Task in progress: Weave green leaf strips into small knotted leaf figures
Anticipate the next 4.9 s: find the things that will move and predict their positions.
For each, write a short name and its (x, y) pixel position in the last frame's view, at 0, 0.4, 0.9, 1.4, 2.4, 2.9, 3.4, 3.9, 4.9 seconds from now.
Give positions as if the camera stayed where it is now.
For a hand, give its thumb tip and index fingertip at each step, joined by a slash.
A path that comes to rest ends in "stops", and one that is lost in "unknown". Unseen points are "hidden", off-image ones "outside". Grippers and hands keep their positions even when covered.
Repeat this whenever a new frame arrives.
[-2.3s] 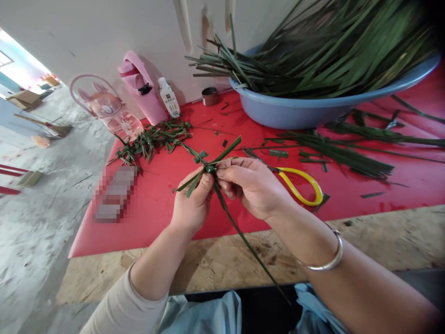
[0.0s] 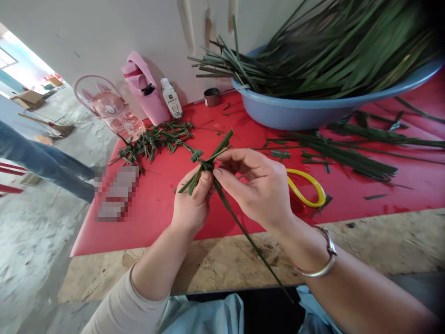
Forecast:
left hand: (209, 171)/(214, 169) (209, 170)/(215, 173) (209, 174)/(217, 170) (211, 176)/(218, 177) (207, 173)/(215, 175) (212, 172)/(212, 169) (207, 170)/(210, 175) (207, 171)/(207, 162) (214, 172)/(217, 171)
right hand: (219, 170)/(218, 164) (218, 173)/(218, 163) (219, 177)/(214, 167) (219, 176)/(212, 173) (213, 171)/(218, 173) (222, 161)/(224, 169) (217, 166)/(215, 163) (216, 169)/(215, 166) (225, 168)/(224, 172)

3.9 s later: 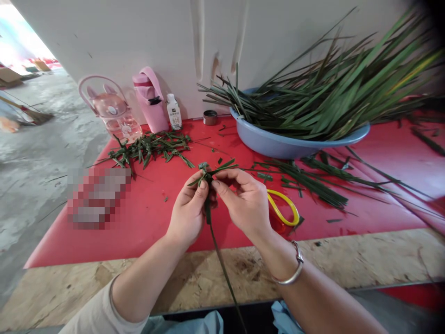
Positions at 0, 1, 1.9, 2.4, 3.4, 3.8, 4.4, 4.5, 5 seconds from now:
knotted green leaf figure: (208, 177) (212, 182) (211, 180) (211, 180) (204, 177) (203, 176) (211, 181) (211, 182) (215, 186)
left hand: (208, 183)/(207, 174) (214, 184)/(215, 184) (214, 183)/(215, 187) (214, 184)/(216, 184) (205, 180)/(209, 183) (204, 179)/(207, 180) (213, 185)/(215, 185) (214, 185)/(214, 183) (218, 191)/(217, 183)
right hand: (216, 182)/(215, 179) (224, 182)/(223, 185) (217, 182)/(216, 182) (222, 176)/(225, 186) (218, 181)/(215, 182) (217, 179)/(215, 183) (221, 186)/(223, 194) (222, 187)/(225, 194) (222, 187)/(229, 194)

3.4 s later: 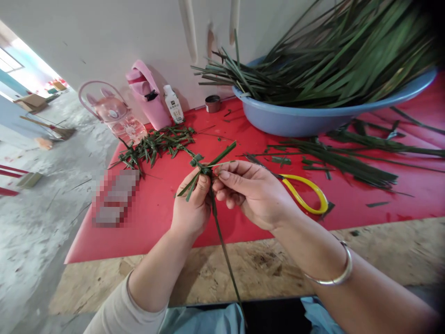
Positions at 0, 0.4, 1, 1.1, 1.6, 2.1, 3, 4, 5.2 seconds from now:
knotted green leaf figure: (205, 170) (205, 169) (213, 174) (213, 174) (218, 178) (216, 176) (215, 174) (213, 172) (191, 167)
left hand: (207, 173)/(213, 176) (206, 172)/(211, 172) (216, 177)/(219, 177) (217, 178)/(218, 175) (222, 184)/(221, 174) (219, 179)/(221, 175) (218, 178)/(217, 173) (216, 176)/(217, 174) (196, 169)/(192, 177)
right hand: (220, 173)/(218, 174) (219, 171)/(218, 175) (224, 178)/(229, 187) (225, 179)/(231, 186) (225, 179)/(235, 186) (226, 177)/(236, 185) (225, 166)/(231, 180) (224, 174)/(226, 169) unknown

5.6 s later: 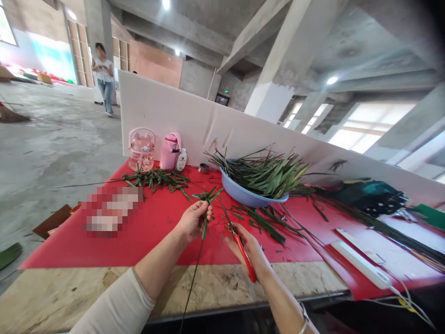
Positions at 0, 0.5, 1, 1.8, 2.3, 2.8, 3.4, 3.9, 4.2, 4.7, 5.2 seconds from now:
knotted green leaf figure: (207, 199) (211, 201) (211, 202) (210, 201) (215, 206) (214, 209) (214, 206) (216, 207) stops
yellow and red handled scissors: (238, 241) (233, 240) (233, 241) (247, 217) stops
left hand: (210, 202)/(207, 207) (213, 204)/(211, 208) (215, 206)/(212, 210) (213, 204)/(211, 206) (217, 210)/(215, 212) (215, 213)/(215, 214) (215, 210)/(215, 207) (217, 212)/(216, 207) (216, 215)/(216, 208) (217, 208)/(215, 204) (219, 210)/(215, 206)
right hand: (225, 238)/(224, 227) (222, 231)/(220, 233) (221, 232)/(219, 234) (216, 205)/(213, 205) (219, 209)/(218, 209) (220, 208)/(220, 211) (221, 208)/(220, 213) (220, 207)/(221, 211) (222, 206)/(221, 209) (223, 205)/(221, 207) (222, 211)/(224, 212)

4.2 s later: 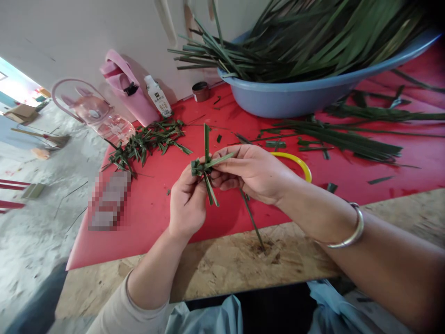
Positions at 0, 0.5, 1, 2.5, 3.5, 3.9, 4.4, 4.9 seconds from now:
knotted green leaf figure: (206, 168) (201, 164) (206, 166) (198, 164) (199, 147) (187, 167) (191, 164) (201, 165)
left hand: (208, 178)/(207, 163) (202, 169)/(199, 159) (207, 170)/(201, 163) (197, 165)/(195, 166) (168, 157)/(192, 159) (179, 165)/(185, 171) (195, 170)/(194, 165) (195, 167)/(195, 169)
right hand: (208, 161)/(211, 165) (208, 159)/(210, 163) (211, 169)/(218, 169) (213, 157)/(217, 157) (204, 170)/(208, 172) (195, 188)/(199, 187) (209, 152)/(208, 165) (208, 158)/(214, 161)

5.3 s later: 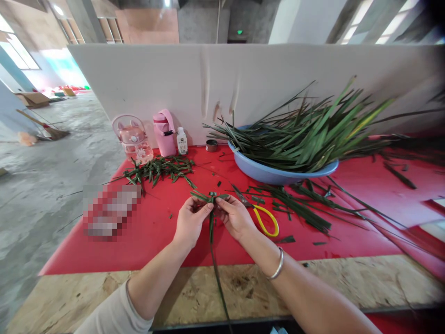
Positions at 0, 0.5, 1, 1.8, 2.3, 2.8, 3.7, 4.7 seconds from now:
left hand: (212, 202)/(206, 202) (210, 204)/(206, 200) (207, 201)/(205, 197) (206, 202)/(198, 201) (208, 204)/(203, 202) (207, 203)/(197, 193) (207, 203)/(207, 202) (203, 198)/(199, 194)
right hand: (217, 199)/(220, 198) (210, 205)/(211, 205) (214, 208)/(214, 198) (219, 203)/(216, 196) (211, 209)/(210, 201) (209, 206)/(206, 205) (208, 209)/(203, 199) (211, 206)/(213, 209)

